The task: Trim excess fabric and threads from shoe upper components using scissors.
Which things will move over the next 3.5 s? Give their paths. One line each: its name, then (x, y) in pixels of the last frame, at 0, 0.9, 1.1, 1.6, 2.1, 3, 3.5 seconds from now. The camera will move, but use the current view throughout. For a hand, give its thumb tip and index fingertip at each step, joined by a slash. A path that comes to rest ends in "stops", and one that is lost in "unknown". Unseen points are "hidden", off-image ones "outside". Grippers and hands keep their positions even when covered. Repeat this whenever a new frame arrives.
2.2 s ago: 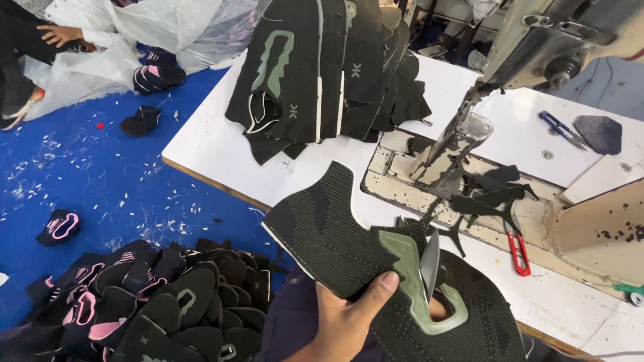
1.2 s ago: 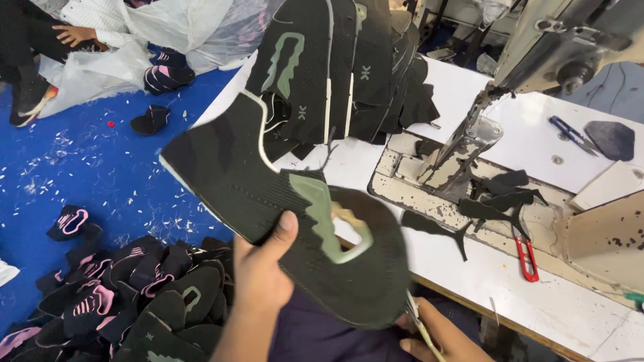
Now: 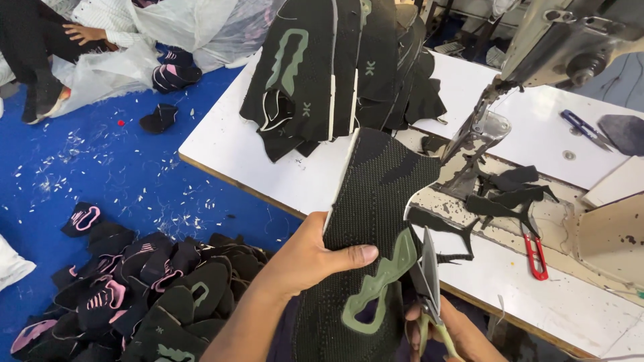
scissors with pale green-gold handles: (429, 300) (426, 312) (421, 312) (416, 316) (417, 296) (448, 251) (462, 211)
dark shoe upper with green trim: (364, 246) (375, 257) (370, 257) (367, 262) (322, 251) (227, 292) (179, 313)
dark shoe upper with green trim: (292, 65) (292, 65) (292, 65) (292, 65) (292, 65) (315, 64) (464, 126)
left hand: (371, 248)/(356, 219) (374, 269)/(381, 242) (368, 267)/(370, 236) (364, 278)/(371, 247) (307, 252)/(309, 218) (338, 113)/(311, 81) (404, 235)/(411, 200)
right hand: (443, 344)/(410, 312) (404, 347)/(417, 338) (410, 348)/(413, 338) (393, 350)/(407, 344) (394, 329)/(404, 320) (427, 279)/(428, 240) (418, 236)/(431, 187)

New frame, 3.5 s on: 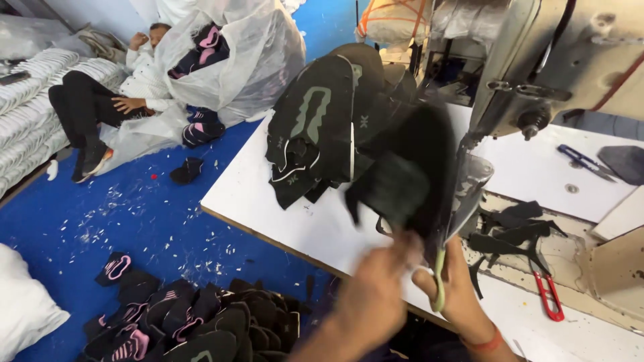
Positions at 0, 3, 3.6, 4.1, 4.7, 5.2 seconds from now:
scissors with pale green-gold handles: (443, 246) hidden hidden (432, 315) (424, 333) (427, 330)
dark shoe upper with green trim: (408, 176) (317, 235) (326, 239) (321, 240) (323, 250) (325, 251)
left hand: (392, 270)/(397, 236) (372, 294)/(371, 277) (372, 300)/(375, 282) (361, 280)/(361, 266) stops

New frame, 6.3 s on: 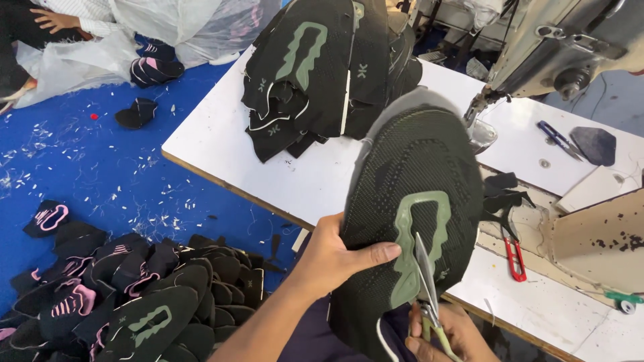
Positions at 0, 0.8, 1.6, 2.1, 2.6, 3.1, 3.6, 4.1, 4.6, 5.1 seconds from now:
scissors with pale green-gold handles: (429, 302) (426, 303) (433, 274) (434, 277) (407, 281) (417, 296) (422, 303) (422, 302) (423, 276) (427, 275)
dark shoe upper with green trim: (413, 229) (423, 240) (413, 238) (419, 242) (393, 243) (402, 243) (410, 252) (410, 257) (405, 252) (407, 257)
left hand: (393, 251)/(391, 236) (403, 268)/(401, 234) (403, 267)/(402, 252) (397, 265)/(398, 246) (381, 252)/(376, 228) (384, 256)/(383, 240) (389, 266)/(392, 245) (394, 276)/(399, 253) (398, 282)/(399, 265) (401, 275)/(394, 249)
right hand: (410, 339)/(421, 335) (417, 349)/(415, 333) (415, 334)/(415, 294) (408, 335)/(404, 305) (388, 331)/(396, 310) (404, 341)/(397, 332) (427, 345)/(412, 312) (417, 339)/(411, 308) (406, 336)/(407, 294) (414, 344)/(418, 301)

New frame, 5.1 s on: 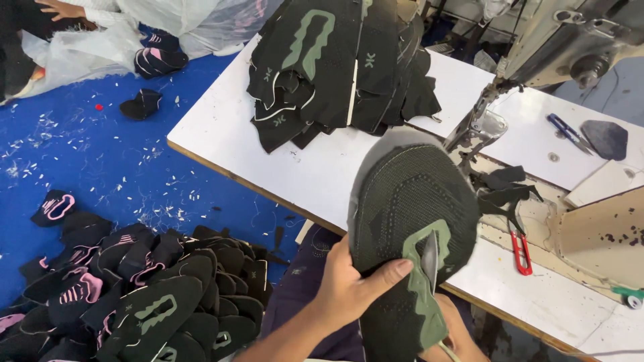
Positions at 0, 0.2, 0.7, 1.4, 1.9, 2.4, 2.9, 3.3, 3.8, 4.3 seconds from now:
scissors with pale green-gold handles: (432, 269) (434, 282) (434, 296) (431, 304) (439, 291) (450, 329) (418, 307) (423, 256) hidden hidden
dark shoe upper with green trim: (416, 249) (423, 259) (435, 268) (427, 270) (440, 264) (449, 249) (457, 243) (449, 246) (442, 244) (436, 232)
left hand: (409, 267)/(402, 242) (406, 274)/(401, 251) (412, 284)/(414, 259) (414, 288)/(420, 266) (422, 271)/(420, 242) (414, 266)/(405, 231) (407, 242)/(406, 206) (398, 246)/(396, 215) (397, 258)/(396, 225) (393, 256)/(386, 226)
right hand: (416, 338)/(422, 295) (428, 341)/(427, 308) (427, 347)/(426, 304) (413, 341)/(417, 297) (421, 326)/(412, 284) (417, 312)/(414, 303) (395, 316)/(392, 304) (386, 316)/(385, 292) unknown

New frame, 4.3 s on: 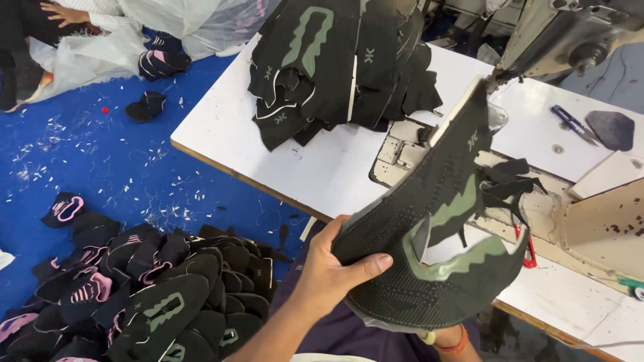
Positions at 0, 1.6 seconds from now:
dark shoe upper with green trim: (431, 236) (404, 223)
left hand: (388, 261)/(382, 231) (385, 236)/(380, 226)

